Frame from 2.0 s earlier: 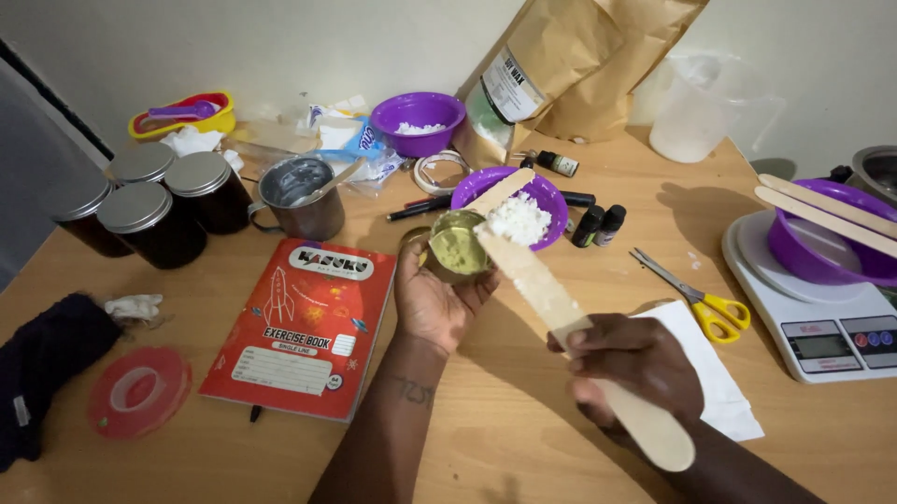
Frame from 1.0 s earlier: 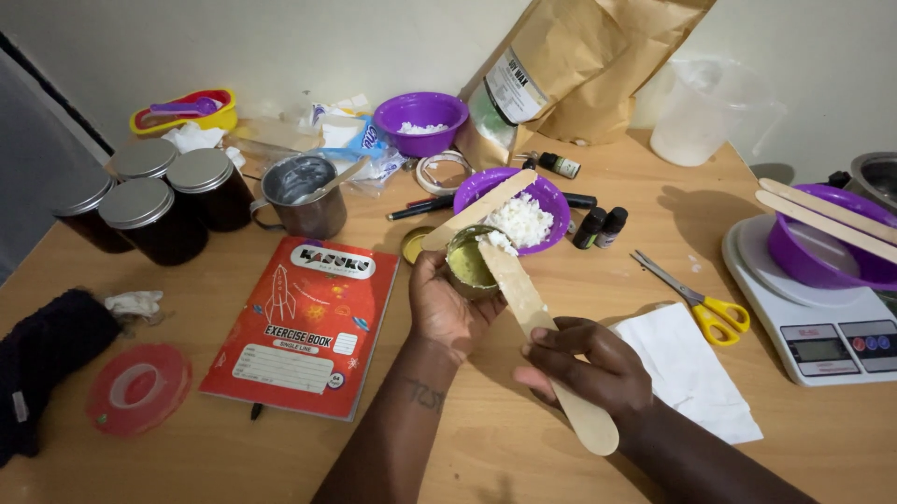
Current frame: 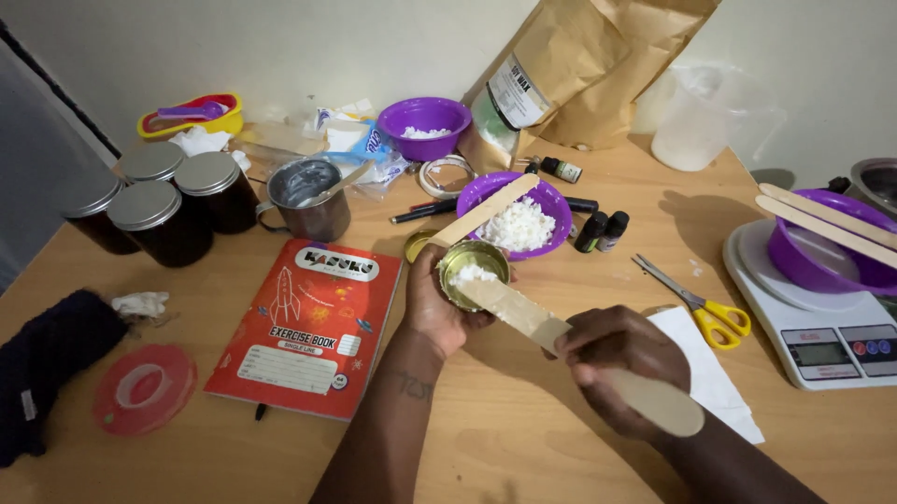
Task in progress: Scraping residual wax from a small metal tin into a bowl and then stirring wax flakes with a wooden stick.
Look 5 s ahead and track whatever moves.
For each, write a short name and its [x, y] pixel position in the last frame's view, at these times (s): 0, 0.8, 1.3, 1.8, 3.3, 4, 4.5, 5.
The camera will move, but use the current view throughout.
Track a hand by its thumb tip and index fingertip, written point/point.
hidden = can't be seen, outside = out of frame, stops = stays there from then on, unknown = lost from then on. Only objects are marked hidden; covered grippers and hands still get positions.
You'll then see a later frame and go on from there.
small gold metal tin: [474, 276] [482, 272] [491, 277] [489, 278] [479, 271] [480, 272] [495, 284] [507, 301]
wax-tipped wooden stick: [577, 351] [571, 340] [580, 361] [598, 314] [582, 330] [564, 325] [590, 305] [593, 311]
left hand: [451, 244]/[500, 251] [448, 249]/[487, 239] [456, 254]/[489, 245] [461, 254]/[496, 245] [452, 248]/[476, 242] [451, 241]/[461, 240] [477, 244]/[501, 266] [498, 264]/[520, 288]
right hand: [575, 363]/[566, 351] [581, 388]/[563, 332] [595, 374]/[562, 342] [638, 325]/[598, 304] [579, 339]/[572, 347] [554, 336]/[566, 333] [579, 311]/[601, 306] [588, 321]/[590, 325]

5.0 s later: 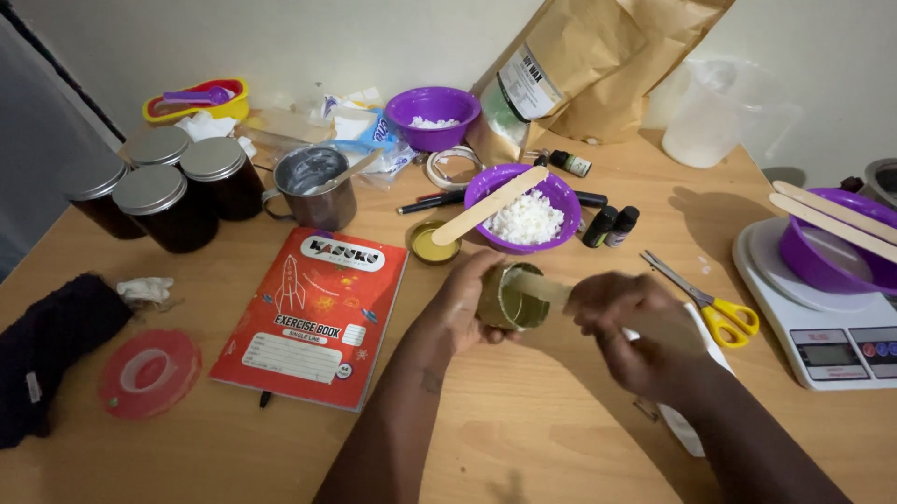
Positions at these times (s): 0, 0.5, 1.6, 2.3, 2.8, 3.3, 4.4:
small gold metal tin: [513, 297] [509, 251] [502, 261] [497, 262] [505, 278] [492, 233] [498, 240]
wax-tipped wooden stick: [603, 308] [671, 273] [608, 289] [610, 300] [616, 295] [700, 312] [675, 293]
left hand: [505, 259]/[526, 283] [489, 231]/[510, 241] [480, 223]/[497, 255] [479, 221]/[501, 253] [495, 233]/[514, 261] [464, 243]/[491, 233] [479, 227]/[500, 229]
right hand: [598, 318]/[600, 321] [667, 261]/[694, 268] [584, 294]/[619, 293] [578, 314]/[615, 311] [600, 307]/[630, 303] [690, 304]/[768, 303] [680, 288]/[677, 286]

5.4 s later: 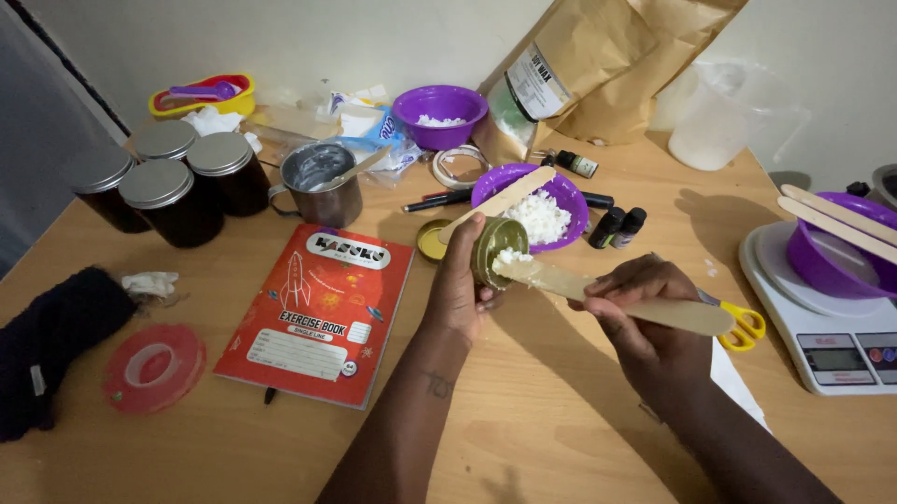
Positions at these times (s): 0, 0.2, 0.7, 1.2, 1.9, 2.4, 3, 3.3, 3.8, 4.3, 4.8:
small gold metal tin: [500, 252] [504, 257] [500, 259] [505, 263] [497, 270] [505, 273] [506, 270] [513, 268] [514, 268] [515, 265] [532, 338]
wax-tipped wooden stick: [612, 294] [622, 293] [613, 325] [598, 324] [582, 344] [616, 335] [598, 346] [593, 363] [598, 363] [691, 308] [628, 267]
left hand: [484, 212]/[499, 242] [490, 211]/[506, 244] [482, 219]/[497, 249] [487, 222]/[507, 249] [480, 223]/[513, 242] [485, 227]/[515, 250] [484, 226]/[525, 257] [484, 227]/[521, 251] [487, 227]/[528, 249] [490, 227]/[513, 244] [542, 299]/[529, 322]
right hand: [584, 302]/[615, 302] [591, 298]/[621, 300] [587, 346]/[596, 337] [566, 337]/[580, 326] [556, 365]/[569, 361] [589, 350]/[600, 357] [570, 383]/[585, 355] [556, 387]/[584, 362] [573, 385]/[586, 369] [696, 354]/[704, 344] [639, 290]/[630, 261]

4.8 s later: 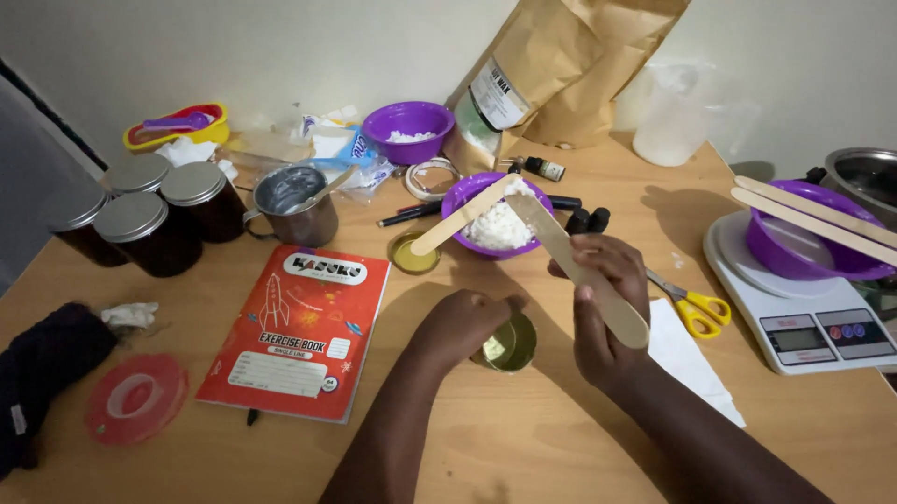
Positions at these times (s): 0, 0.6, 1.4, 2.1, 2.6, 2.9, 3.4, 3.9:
wax-tipped wooden stick: [577, 266] [594, 234] [543, 230] [540, 231] [551, 245] [553, 246] [565, 244] [542, 242]
flat wooden stick: [465, 214] [464, 215] [469, 224] [459, 235] [451, 232] [450, 232] [444, 222] [457, 219]
left hand: [510, 302]/[502, 325] [427, 237]/[421, 236] [458, 258]/[441, 229] [454, 249]/[460, 240] [442, 241]/[449, 236] [441, 237]/[445, 233] [434, 238]/[439, 230] [442, 247]/[448, 232]
right hand: [589, 287]/[579, 260] [609, 246]/[604, 210] [551, 277]/[535, 238] [565, 251]/[555, 225] [571, 257]/[562, 235] [574, 258]/[564, 237] [585, 253]/[572, 233] [570, 262]/[543, 245]

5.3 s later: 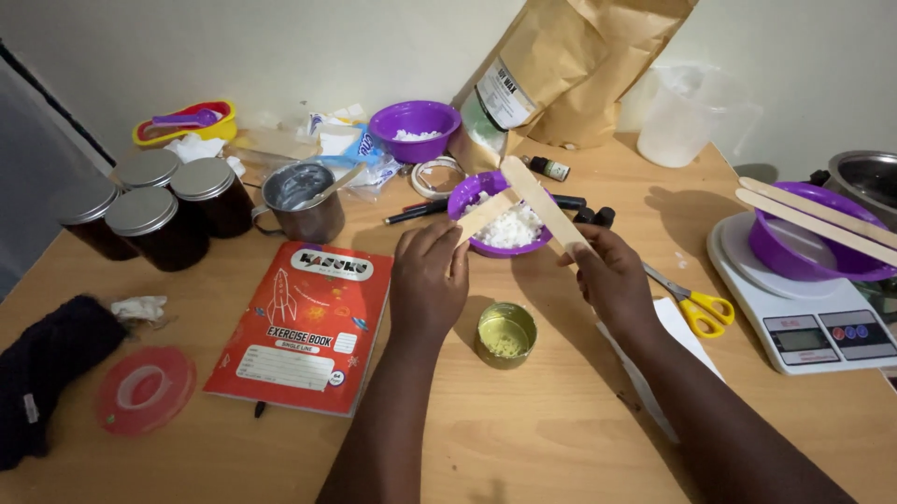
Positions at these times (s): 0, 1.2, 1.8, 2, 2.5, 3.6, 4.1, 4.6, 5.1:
small gold metal tin: [505, 335] [505, 335] [505, 335] [505, 335] [505, 335] [505, 335] [505, 335] [503, 337] [521, 307]
wax-tipped wooden stick: [559, 225] [539, 219] [553, 233] [544, 234] [574, 219] [559, 234] [541, 240] stops
left hand: [463, 243]/[462, 231] [442, 231]/[439, 228] [451, 248]/[461, 240] [447, 245]/[458, 238] [450, 249]/[466, 243] [440, 228]/[425, 220] [404, 223]/[374, 224] [368, 232]/[371, 240] [440, 285]/[437, 278]
right hand: [578, 247]/[566, 228] [566, 258]/[560, 233] [590, 254]/[561, 234] [588, 252]/[555, 234] [601, 241]/[586, 228] [581, 257]/[575, 243] [599, 236]/[587, 244] [497, 392]/[484, 293] [525, 350]/[534, 248]

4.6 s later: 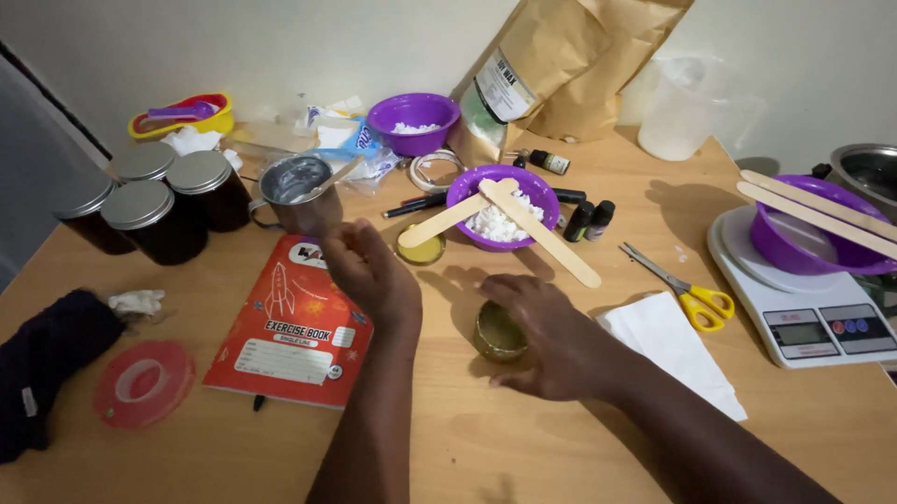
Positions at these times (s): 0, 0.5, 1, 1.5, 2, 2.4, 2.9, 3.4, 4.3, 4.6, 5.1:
small gold metal tin: [500, 330] [518, 300] [540, 272] [477, 296] [497, 323] [680, 209] [633, 225] stops
gold tin lid: [421, 248] [419, 248] [475, 308] hidden hidden hidden hidden hidden hidden hidden hidden
purple plastic bowl with smooth white contents: [820, 227] [820, 227] [820, 227] [820, 227] [820, 227] [820, 227] [820, 227] [827, 229] [614, 406] [528, 384] [510, 375]
flat wooden stick: [821, 202] [821, 202] [821, 202] [821, 202] [821, 202] [821, 202] [821, 202] [832, 207] [589, 397] [503, 387] [492, 377]
flat wooden stick: [819, 217] [819, 217] [819, 217] [819, 217] [819, 217] [819, 217] [819, 217] [829, 223] [632, 429] [541, 399] [526, 380]
left hand: [364, 224]/[367, 233] [437, 278]/[434, 271] [473, 257]/[478, 281] [390, 219]/[427, 238] [394, 221]/[430, 241] [402, 222]/[434, 244] [402, 221]/[435, 248] [405, 223]/[438, 248] [405, 224]/[433, 253] [454, 240]/[445, 280] [503, 278]/[489, 295]
right hand: [493, 386]/[481, 286] [522, 343]/[531, 240] [533, 307]/[571, 218] [467, 335]/[489, 251] [504, 371]/[504, 253] [653, 244]/[719, 168] [719, 231]/[766, 191] [781, 268]/[781, 250] [672, 410]/[628, 376] [592, 378]/[569, 358] [524, 351]/[556, 387]

